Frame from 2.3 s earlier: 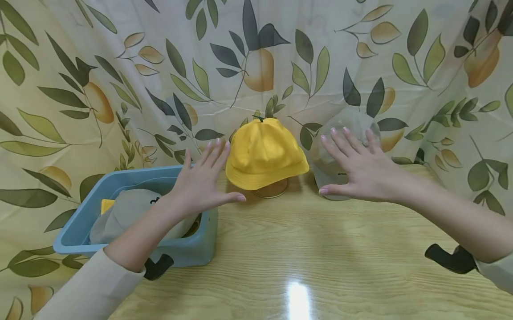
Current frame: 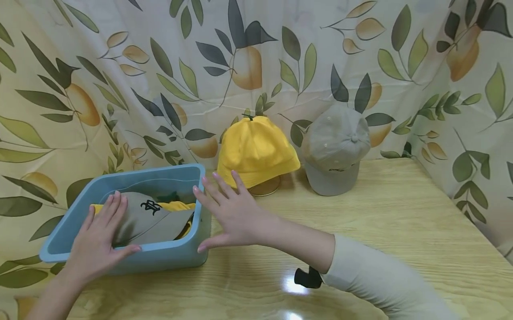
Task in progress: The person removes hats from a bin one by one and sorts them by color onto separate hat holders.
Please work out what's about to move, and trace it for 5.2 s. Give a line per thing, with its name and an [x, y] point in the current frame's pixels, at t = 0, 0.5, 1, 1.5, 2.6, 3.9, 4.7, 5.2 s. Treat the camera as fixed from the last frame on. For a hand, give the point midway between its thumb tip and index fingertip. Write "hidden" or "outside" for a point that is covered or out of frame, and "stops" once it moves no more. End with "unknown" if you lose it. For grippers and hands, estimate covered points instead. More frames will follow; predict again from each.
blue plastic bin: [134, 220] [134, 220] [132, 219] [132, 219] [151, 221] [181, 219] [191, 219] [200, 218]
left hand: [143, 222] [115, 225] [92, 228] [95, 234] [117, 238] [148, 238] [161, 237] [169, 235]
right hand: [206, 218] [194, 222] [181, 223] [178, 226] [195, 231] [231, 233] [247, 231] [258, 228]

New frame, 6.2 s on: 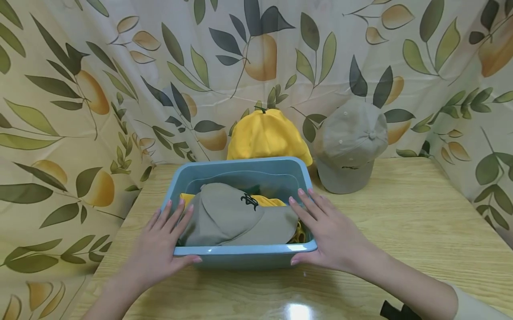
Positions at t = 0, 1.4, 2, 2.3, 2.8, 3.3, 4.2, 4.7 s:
blue plastic bin: [240, 214] [268, 215] [277, 215] [285, 213] [299, 212] [309, 211] [325, 210] [329, 210]
left hand: [206, 231] [236, 230] [247, 230] [257, 229] [270, 229] [281, 228] [297, 227] [302, 227]
right hand: [299, 229] [331, 232] [340, 233] [351, 232] [366, 232] [377, 232] [393, 231] [396, 230]

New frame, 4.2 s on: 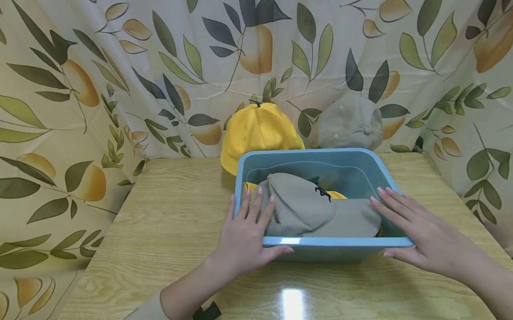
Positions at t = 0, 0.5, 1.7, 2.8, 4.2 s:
gray cap with black R logo: [314, 208] [314, 208] [314, 208] [317, 212] [329, 211]
left hand: [291, 222] [296, 223] [313, 185] [304, 196] [296, 161]
right hand: [386, 227] [389, 226] [390, 226] [390, 227] [423, 195]

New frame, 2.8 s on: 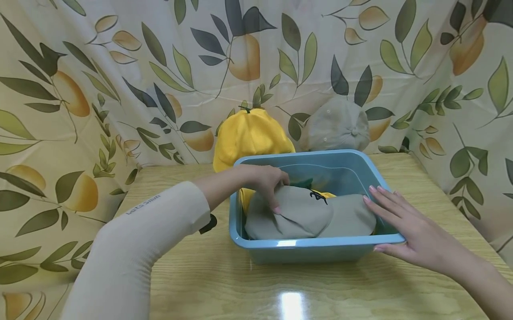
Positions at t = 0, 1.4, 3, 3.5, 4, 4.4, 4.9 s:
gray cap with black R logo: [307, 213] [316, 211] hidden [347, 110] [352, 74] [349, 64] [343, 88]
left hand: [294, 197] [284, 164] [304, 156] [325, 152] [333, 107] [328, 92] [329, 116]
right hand: [377, 224] [402, 192] unknown

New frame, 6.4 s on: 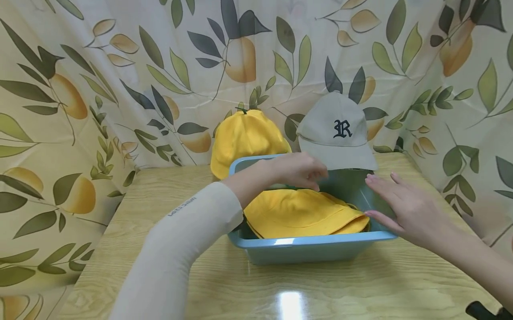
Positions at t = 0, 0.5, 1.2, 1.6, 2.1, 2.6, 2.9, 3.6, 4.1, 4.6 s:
yellow bucket hat: [303, 213] [305, 219] [306, 218] [299, 213] [290, 204] [289, 186] [291, 184] [287, 182] [283, 171] [274, 176]
left hand: [332, 186] [357, 214] [345, 207] [330, 192] [320, 176] [308, 150] [303, 140] [293, 124] [259, 118] [237, 161]
right hand: [375, 196] [378, 219] stops

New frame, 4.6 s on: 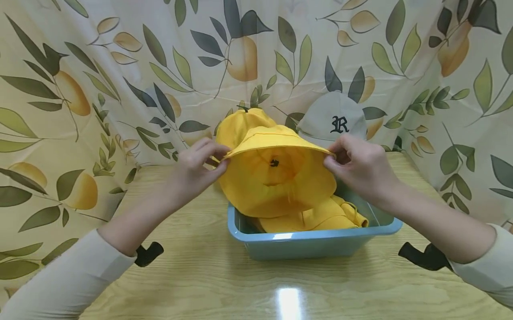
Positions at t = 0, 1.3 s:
yellow bucket hat: [277, 170] [254, 54]
left hand: [239, 158] [190, 97]
right hand: [340, 154] [347, 71]

